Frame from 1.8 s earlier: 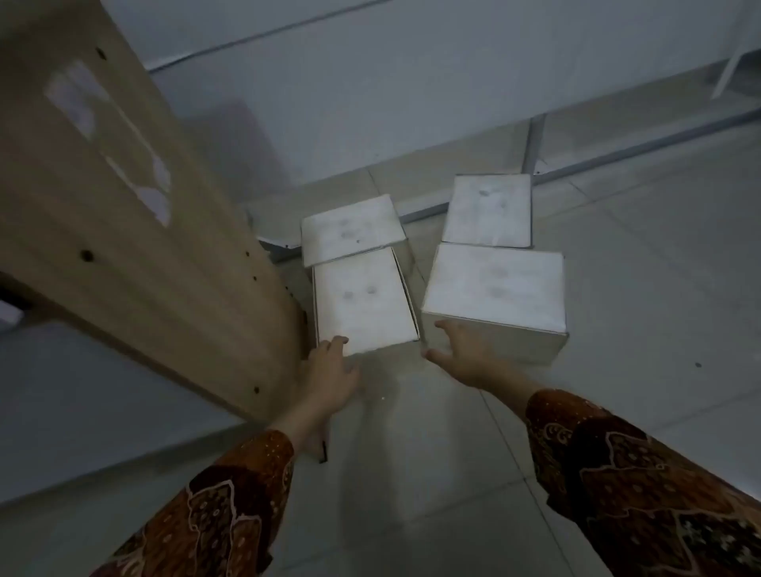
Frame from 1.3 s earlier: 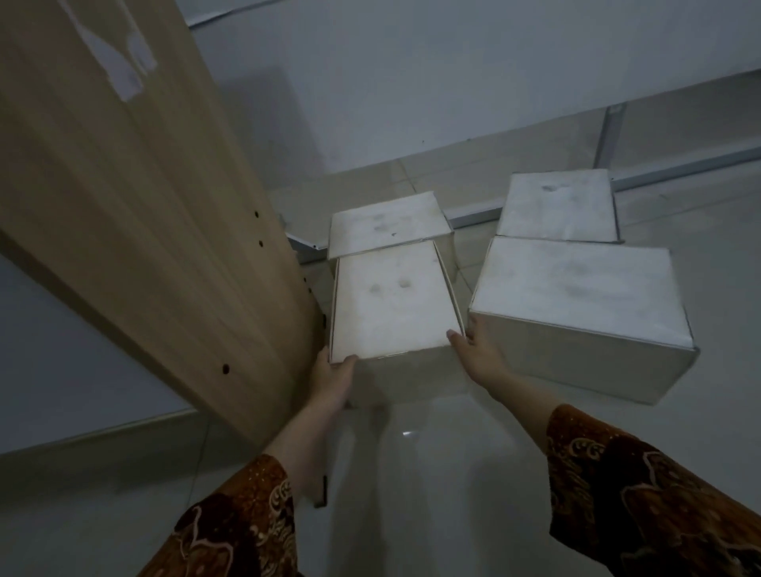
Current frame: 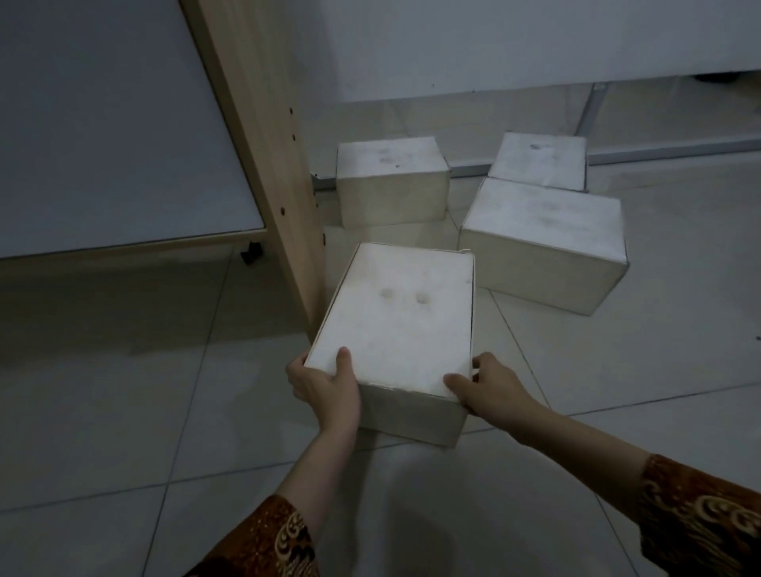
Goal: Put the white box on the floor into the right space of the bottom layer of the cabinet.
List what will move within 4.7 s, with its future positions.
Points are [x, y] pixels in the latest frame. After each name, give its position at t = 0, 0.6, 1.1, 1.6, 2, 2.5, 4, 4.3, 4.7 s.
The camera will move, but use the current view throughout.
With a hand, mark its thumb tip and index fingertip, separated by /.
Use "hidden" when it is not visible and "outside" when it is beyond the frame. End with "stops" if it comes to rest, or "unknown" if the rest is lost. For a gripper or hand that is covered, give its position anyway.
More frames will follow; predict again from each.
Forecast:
white cardboard box: [398, 333] [394, 338] [438, 380] [382, 393] [238, 420] [144, 412] [171, 385] [212, 350] [232, 305]
left hand: [346, 350]/[312, 351] [386, 371]/[314, 389] [371, 377]/[349, 360] [299, 371]/[301, 354] [130, 401]/[146, 381] [42, 408]/[64, 389] [142, 498]/[167, 436] [178, 446]/[201, 390] [202, 359]/[219, 312]
right hand: [446, 371]/[464, 370] [430, 267]/[449, 252] [497, 317]/[492, 341] [458, 369]/[458, 365] [309, 381]/[322, 368] [193, 366]/[218, 366] [169, 412]/[182, 373] [241, 452]/[223, 399] [271, 409]/[247, 340]

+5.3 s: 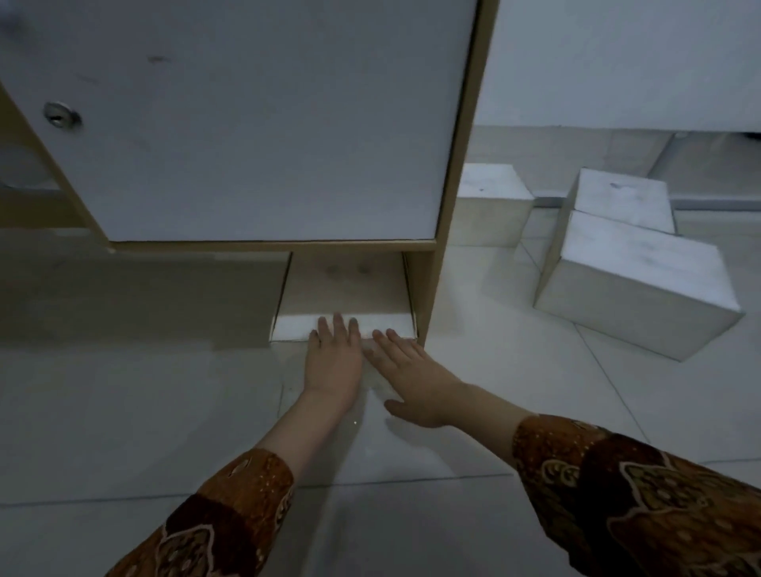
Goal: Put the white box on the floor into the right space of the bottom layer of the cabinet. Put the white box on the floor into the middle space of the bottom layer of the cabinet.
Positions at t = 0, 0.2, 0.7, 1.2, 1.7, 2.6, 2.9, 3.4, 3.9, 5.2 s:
white cardboard box: [639, 280] [639, 280] [639, 280] [633, 285] [628, 339] [567, 410] [510, 471] [300, 457] [204, 425] [222, 396]
left hand: [348, 348]/[352, 312] [441, 352]/[438, 343] [550, 323]/[543, 308] [584, 255]/[557, 249] [603, 292]/[570, 289] [503, 392]/[489, 376] [399, 458]/[398, 429] [97, 492]/[129, 454] [23, 418]/[38, 399] [183, 541]/[106, 456]
right hand: [382, 398]/[366, 337] [464, 386]/[442, 352] [673, 294]/[681, 277] [675, 323]/[683, 319] [727, 340]/outside [697, 414]/[682, 417] [627, 481]/[608, 482] [349, 478]/[360, 459] [208, 447]/[249, 430] [275, 417]/[289, 386]

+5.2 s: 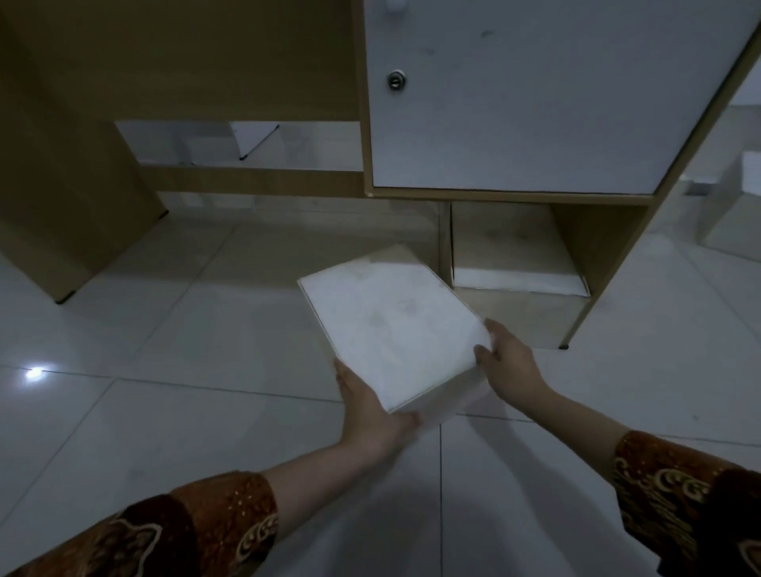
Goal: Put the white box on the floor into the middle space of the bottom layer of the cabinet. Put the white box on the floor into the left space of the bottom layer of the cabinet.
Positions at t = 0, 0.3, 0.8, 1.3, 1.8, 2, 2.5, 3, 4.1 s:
white cardboard box: [398, 333] [385, 307] [394, 268] [395, 260] stops
white cardboard box with torn lid: [737, 205] [737, 205] [737, 205] [737, 205] [737, 205] [737, 205] [737, 205] [760, 209] [700, 303]
left hand: [433, 416]/[348, 355] [383, 367]/[336, 310] [359, 298]/[350, 262] [370, 303]/[368, 268] [644, 293]/[652, 265] [752, 287]/[757, 262] outside outside [706, 260]/[703, 255]
right hand: [479, 343]/[482, 322] [446, 358]/[448, 311] [446, 332]/[434, 282] [451, 335]/[444, 281] [647, 318]/[628, 313] [744, 291]/[725, 290] outside outside outside

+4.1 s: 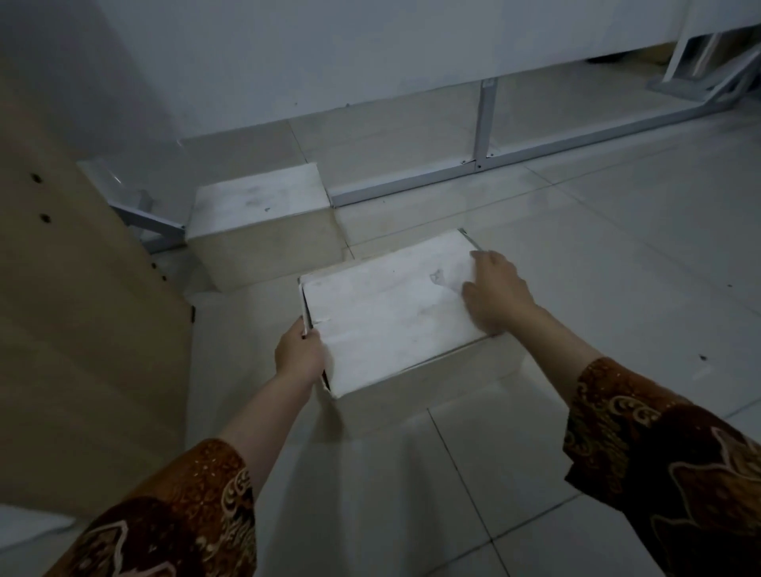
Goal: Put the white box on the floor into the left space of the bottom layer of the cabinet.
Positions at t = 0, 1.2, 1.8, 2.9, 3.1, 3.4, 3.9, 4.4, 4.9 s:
white cardboard box with torn lid: [404, 324] [314, 516] outside outside outside outside outside outside outside
left hand: [311, 333]/[322, 318] outside unknown
right hand: [467, 281]/[474, 254] outside outside outside outside outside outside outside outside

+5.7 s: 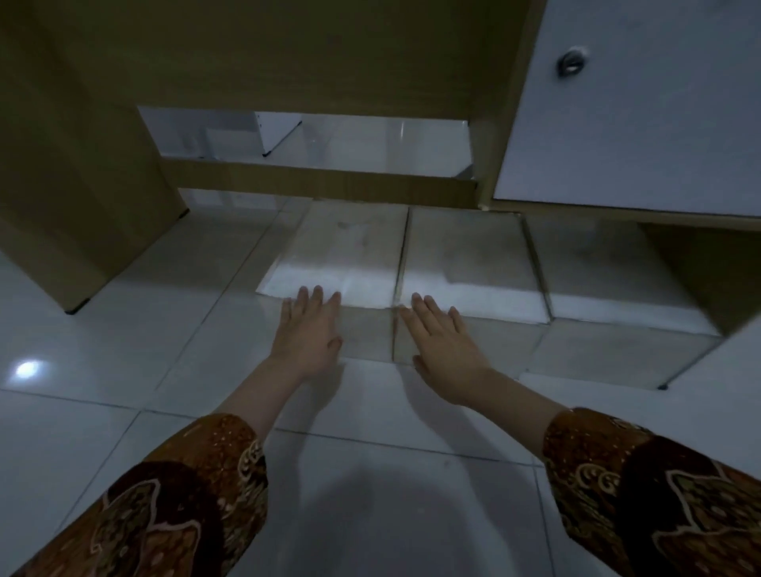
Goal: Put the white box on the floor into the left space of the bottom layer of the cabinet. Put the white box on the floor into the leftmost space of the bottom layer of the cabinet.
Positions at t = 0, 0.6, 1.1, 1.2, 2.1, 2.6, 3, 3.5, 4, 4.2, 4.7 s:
white cardboard box with small mark: [735, 190] [735, 190] [735, 190] [735, 190] [735, 190] [701, 181] [733, 195] outside outside outside outside
left hand: [338, 333]/[335, 288] outside outside outside [683, 188]/[655, 185] [661, 180]/[628, 184] [698, 204]/[651, 204] [729, 237]/[691, 242] [723, 226]/[715, 240] [744, 233]/[737, 247] outside
right hand: [421, 348]/[404, 298] outside outside outside outside [751, 191]/[748, 195] outside outside outside outside outside

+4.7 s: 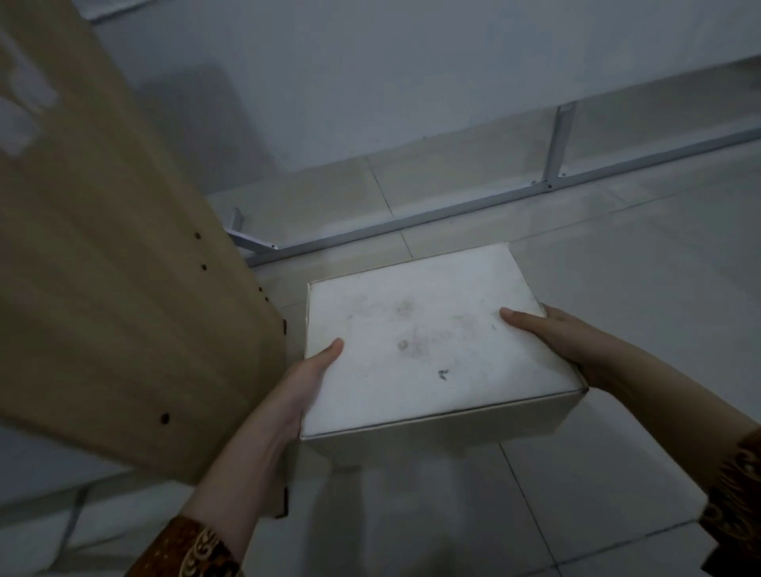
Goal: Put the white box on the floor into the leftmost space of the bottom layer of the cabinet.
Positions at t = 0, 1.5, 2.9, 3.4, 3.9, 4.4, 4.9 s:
white cardboard box with small mark: [430, 351] outside outside outside outside outside outside
left hand: [346, 342]/[360, 355] outside outside outside outside outside outside
right hand: [502, 309]/[497, 309] outside outside outside outside outside outside

